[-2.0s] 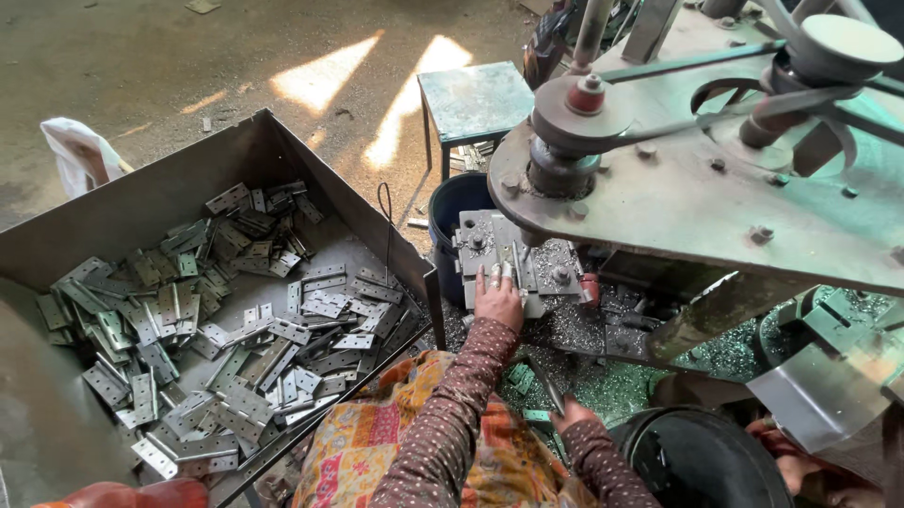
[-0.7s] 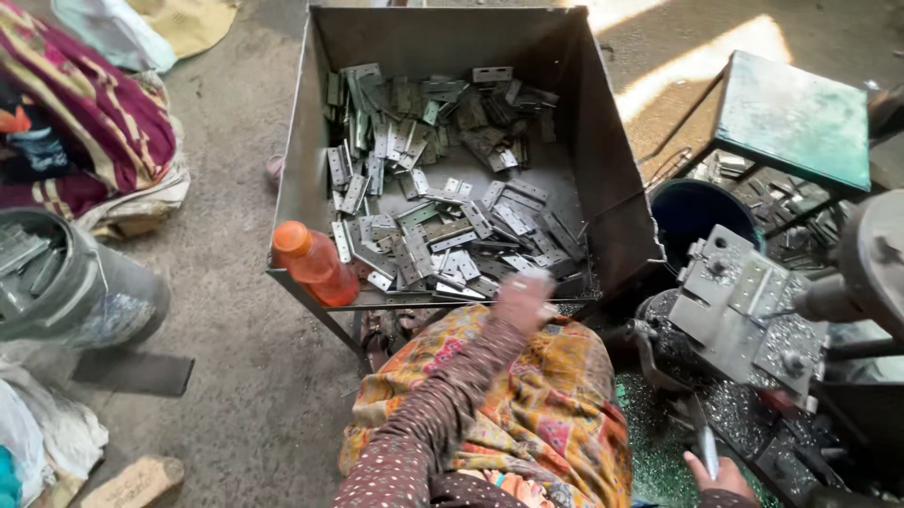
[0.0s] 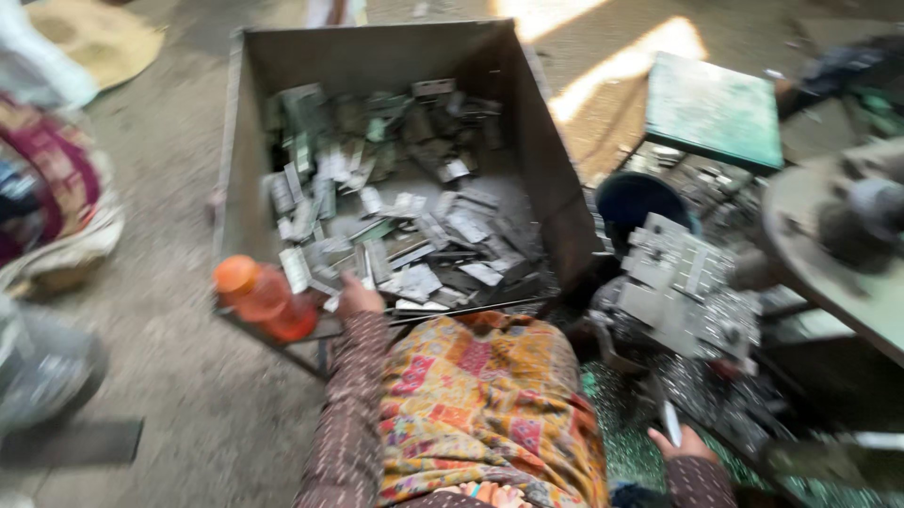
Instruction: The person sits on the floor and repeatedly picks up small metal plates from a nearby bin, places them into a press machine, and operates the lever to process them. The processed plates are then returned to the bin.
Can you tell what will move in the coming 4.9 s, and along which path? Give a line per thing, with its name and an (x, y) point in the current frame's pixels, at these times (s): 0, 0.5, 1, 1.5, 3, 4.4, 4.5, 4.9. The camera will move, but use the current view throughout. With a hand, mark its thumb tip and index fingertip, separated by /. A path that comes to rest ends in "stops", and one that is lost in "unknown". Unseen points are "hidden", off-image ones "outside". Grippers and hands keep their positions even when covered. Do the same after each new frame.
metal machine lever: (670, 418) (653, 400) (646, 403) (644, 404) (649, 402) (658, 401) (652, 403) (629, 412)
steel hinge plate: (701, 267) (701, 267) (701, 267) (706, 240) hidden hidden hidden hidden
steel hinge plate: (349, 268) (657, 307) (673, 294) (678, 283) (679, 263) (683, 306) (679, 297) (675, 291)
left hand: (362, 286)/(349, 276) (635, 316)/(625, 296) (654, 320)/(655, 302) (659, 316)/(655, 304) (657, 307)/(643, 306) (666, 328)/(667, 304) (665, 313)/(665, 293) (656, 316)/(660, 297)
right hand: (644, 427)/(670, 434) (638, 415)/(660, 422) (632, 421)/(651, 428) (631, 422)/(648, 431) (636, 417)/(652, 426) (644, 419)/(661, 429) (639, 418)/(654, 428) (620, 425)/(635, 430)

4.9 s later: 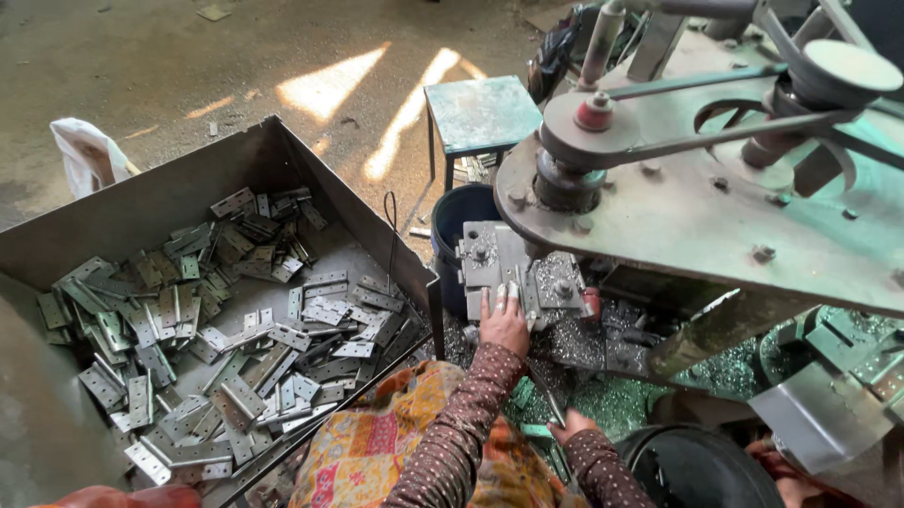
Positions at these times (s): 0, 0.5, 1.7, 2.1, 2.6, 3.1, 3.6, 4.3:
metal machine lever: (551, 402) (555, 398) (574, 394) (586, 392) (572, 392) (559, 391) stops
steel hinge plate: (517, 286) (513, 268) (514, 256) stops
steel hinge plate: hidden hidden hidden hidden (288, 405) (356, 348) (523, 309) (520, 292)
left hand: (518, 312)/(515, 294) (518, 305)/(516, 297) (420, 365)/(413, 338) (292, 402)/(238, 380) (310, 403)/(309, 390) (360, 360)/(363, 343) (529, 337)/(526, 308) (519, 321)/(513, 315)
right hand: (548, 419)/(564, 416) (551, 419)/(565, 416) (555, 415)/(580, 414) (568, 414)/(593, 409) (559, 413)/(585, 406) (554, 414)/(574, 408) (553, 417)/(574, 414) (556, 417)/(573, 417)

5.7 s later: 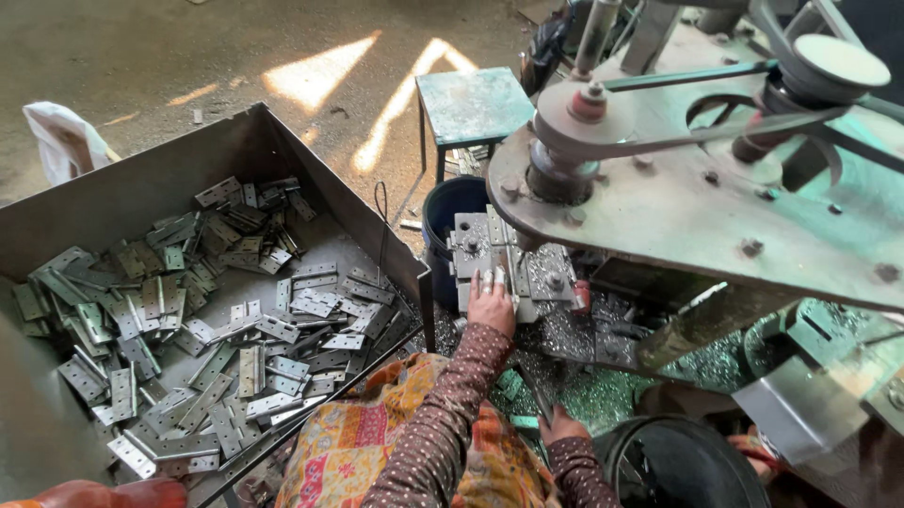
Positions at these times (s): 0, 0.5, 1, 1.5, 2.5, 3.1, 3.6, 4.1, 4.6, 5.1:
metal machine lever: (541, 401) (543, 403) (539, 400) (547, 379) (532, 382) (541, 404) (541, 399) stops
steel hinge plate: (506, 271) (504, 260) (499, 248) (513, 308) (475, 300) (506, 287) (507, 280) (510, 270) (500, 264) (505, 255)
left hand: (509, 299)/(504, 293) (509, 294)/(502, 297) (507, 283)/(503, 283) (506, 338)/(507, 315) (497, 339)/(473, 310) (513, 314)/(506, 285) (505, 317)/(499, 309) (510, 304)/(507, 296) (509, 298)/(503, 298) (513, 290)/(510, 288)
right hand: (545, 418)/(558, 413) (542, 421)/(557, 414) (541, 419)/(554, 415) (541, 394)/(557, 397) (530, 403)/(547, 399) (541, 417)/(554, 414) stops

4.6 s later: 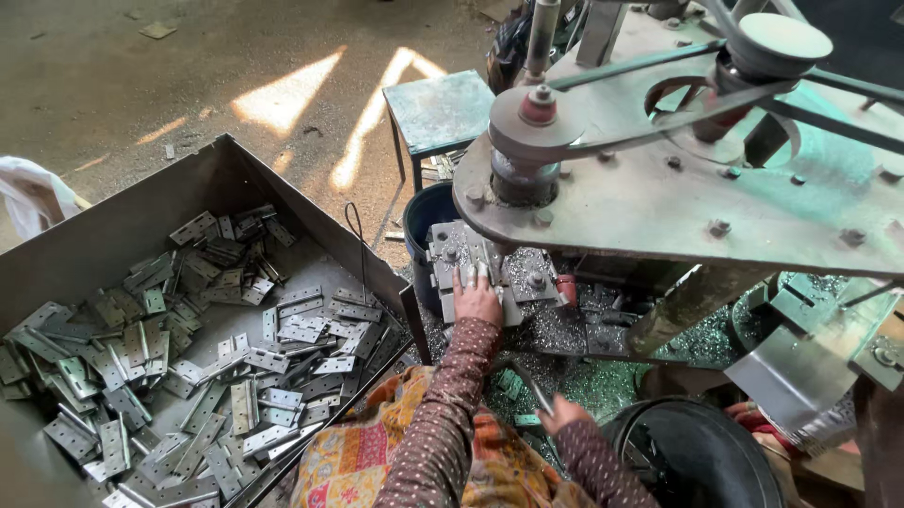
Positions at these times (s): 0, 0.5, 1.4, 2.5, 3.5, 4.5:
metal machine lever: (540, 394) (544, 389) (562, 377) (546, 374) stops
steel hinge plate: (482, 262) (486, 254) (490, 247) (490, 247) (488, 234) hidden
steel hinge plate: hidden hidden (279, 385) (497, 290) (496, 277) (488, 264)
left hand: (495, 296)/(490, 296) (499, 287)/(495, 286) (291, 379)/(281, 361) (518, 326)/(508, 290) (500, 307)/(496, 306) (495, 301)/(492, 300)
right hand: (539, 415)/(552, 412) (543, 412)/(556, 408) (553, 400)/(574, 390) (542, 394)/(563, 388) (546, 403)/(560, 398) (541, 401)/(558, 398)

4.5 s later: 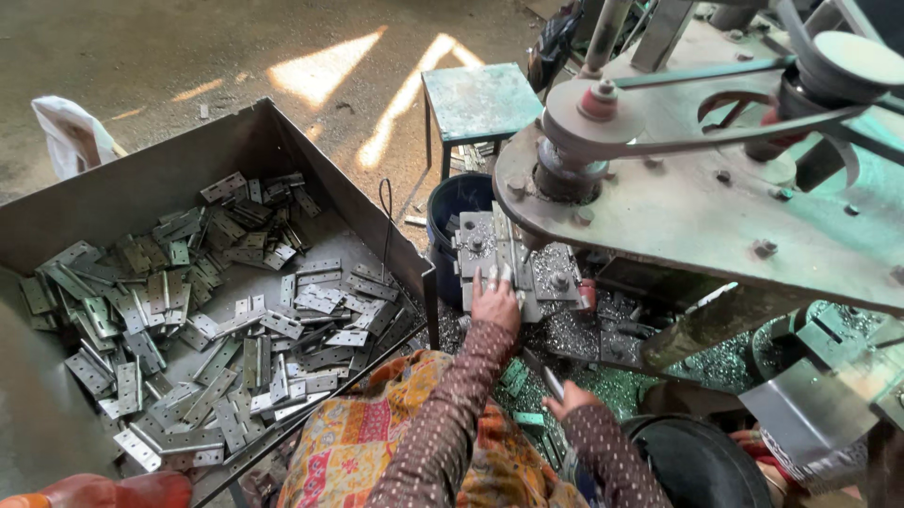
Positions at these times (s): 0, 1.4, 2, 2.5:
steel hinge plate: (508, 262) (525, 322) (487, 290) (520, 287)
left hand: (511, 300)/(508, 299) (525, 341)/(522, 322) (490, 312)/(497, 284) (518, 304)/(513, 287)

